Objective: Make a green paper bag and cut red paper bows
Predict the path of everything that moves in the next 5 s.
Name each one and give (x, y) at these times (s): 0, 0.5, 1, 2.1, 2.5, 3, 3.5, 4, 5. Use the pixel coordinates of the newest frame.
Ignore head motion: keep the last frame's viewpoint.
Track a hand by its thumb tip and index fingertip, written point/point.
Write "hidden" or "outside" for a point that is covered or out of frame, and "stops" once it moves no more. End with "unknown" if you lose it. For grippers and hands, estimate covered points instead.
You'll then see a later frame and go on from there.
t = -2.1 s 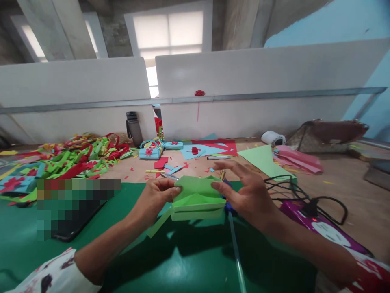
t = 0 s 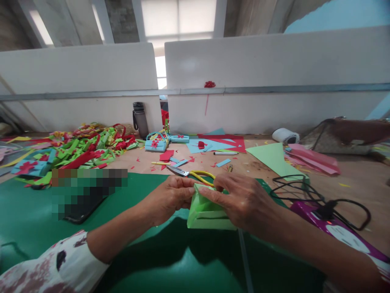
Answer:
green paper bag: (206, 212) (205, 209) (199, 207) (217, 214) (213, 216) (212, 223) (211, 197) (215, 207) (216, 221)
left hand: (203, 191)/(210, 192) (203, 190)/(207, 190) (200, 185)/(204, 193) (211, 198)/(212, 202) (206, 200)/(209, 204) (210, 199)/(215, 210) (197, 179)/(196, 188) (207, 192)/(205, 195) (211, 204)/(215, 201)
right hand: (221, 190)/(201, 190) (219, 193)/(202, 193) (211, 203)/(199, 194) (222, 190)/(214, 198) (219, 219)/(205, 200) (214, 204)/(212, 207) (229, 187)/(223, 175) (232, 187)/(222, 191) (233, 198)/(222, 207)

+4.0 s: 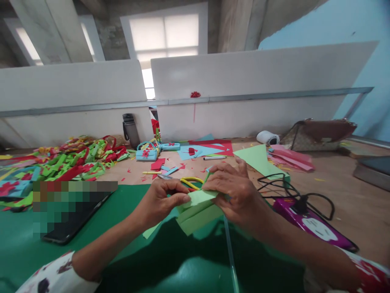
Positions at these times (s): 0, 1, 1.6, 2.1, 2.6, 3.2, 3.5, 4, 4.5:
green paper bag: (199, 211) (199, 224) (199, 219) (198, 221) (196, 212) (197, 211) (198, 211) (199, 212) (196, 215)
left hand: (191, 197)/(190, 200) (194, 208)/(199, 205) (186, 204)/(188, 204) (208, 207)/(209, 204) (197, 195)/(197, 193) (190, 184)/(197, 192) (193, 196)/(202, 196) (194, 196)/(200, 197) (195, 194)/(198, 202)
right hand: (213, 190)/(204, 195) (214, 201)/(204, 210) (211, 192)/(212, 199) (207, 194)/(206, 201) (211, 187)/(214, 198) (205, 193)/(209, 203) (204, 193)/(206, 202) (204, 196)/(210, 207) (208, 205)/(210, 209)

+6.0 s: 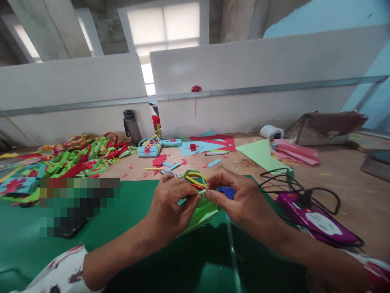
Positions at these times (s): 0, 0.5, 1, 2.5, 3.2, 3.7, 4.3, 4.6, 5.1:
green paper bag: (203, 212) (204, 212) (196, 188) (199, 205) (197, 210) (194, 209) (195, 206) (195, 208) (197, 209)
left hand: (199, 194)/(198, 202) (199, 193)/(200, 202) (163, 173)/(170, 164) (191, 198)/(198, 199) (192, 199)/(198, 204) (190, 197)/(189, 207) (191, 196)/(191, 182) (192, 195)/(193, 196) (192, 197)/(196, 200)
right hand: (208, 191)/(208, 190) (207, 193)/(200, 189) (214, 176)/(207, 177) (203, 192)/(204, 202) (199, 194)/(203, 203) (197, 193)/(201, 202) (202, 192)/(205, 202) stops

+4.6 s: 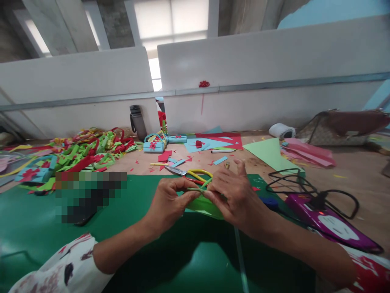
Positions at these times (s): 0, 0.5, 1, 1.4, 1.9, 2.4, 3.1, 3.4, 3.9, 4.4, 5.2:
green paper bag: (202, 205) (205, 206) (205, 208) (205, 209) (205, 209) (201, 205) (200, 206) (201, 205) (206, 208) (200, 197) (208, 203)
left hand: (199, 192)/(200, 193) (199, 194)/(203, 197) (205, 193)/(209, 198) (205, 195)/(207, 200) (205, 195)/(209, 199) (200, 188)/(205, 198) (193, 192)/(202, 198) (187, 190)/(196, 195) (204, 198)/(203, 195) (194, 187)/(194, 191) (200, 187)/(212, 194)
right hand: (207, 189)/(211, 197) (209, 189)/(210, 199) (208, 189)/(211, 200) (209, 188)/(214, 202) (209, 190)/(213, 203) (208, 191)/(214, 202) (209, 191)/(213, 204) (210, 191)/(215, 205) (209, 189)/(214, 202) (217, 186)/(220, 197) (219, 185)/(215, 192)

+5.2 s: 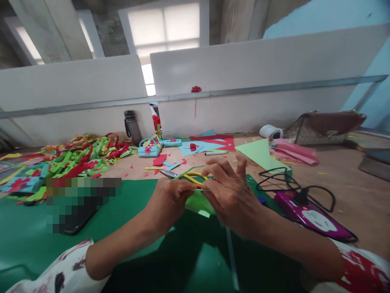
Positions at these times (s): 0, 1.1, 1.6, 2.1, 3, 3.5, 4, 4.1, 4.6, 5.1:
left hand: (191, 188)/(202, 195) (197, 187)/(201, 190) (197, 187)/(202, 188) (197, 185)/(200, 193) (194, 190)/(202, 193) (190, 192)/(194, 199) stops
right hand: (209, 185)/(205, 192) (206, 183)/(208, 194) (206, 185)/(209, 197) (206, 185)/(209, 197) (209, 185)/(196, 188) (217, 186)/(211, 195) (214, 186)/(204, 195) (213, 185)/(206, 196) (210, 186)/(202, 195) (210, 186)/(202, 193)

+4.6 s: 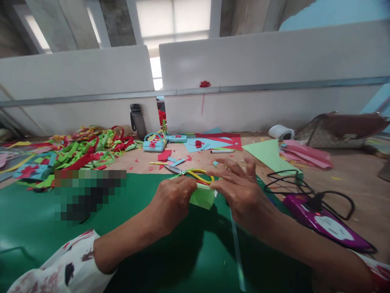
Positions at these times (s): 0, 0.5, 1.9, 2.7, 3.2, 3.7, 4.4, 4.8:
green paper bag: (202, 196) (206, 199) (201, 176) (206, 182) (200, 182) (195, 181) (199, 187) (198, 184)
left hand: (193, 186)/(199, 194) (197, 186)/(200, 195) (186, 172)/(191, 174) (195, 190)/(198, 175) (190, 181)/(192, 174) (186, 176)/(187, 173) (189, 184)/(192, 178) (190, 184)/(190, 185)
right hand: (219, 185)/(211, 193) (219, 185)/(210, 191) (234, 159)/(231, 161) (220, 167)/(222, 154) (218, 170)/(217, 157) (222, 166)/(215, 161) (219, 175)/(212, 177) (225, 186)/(203, 176)

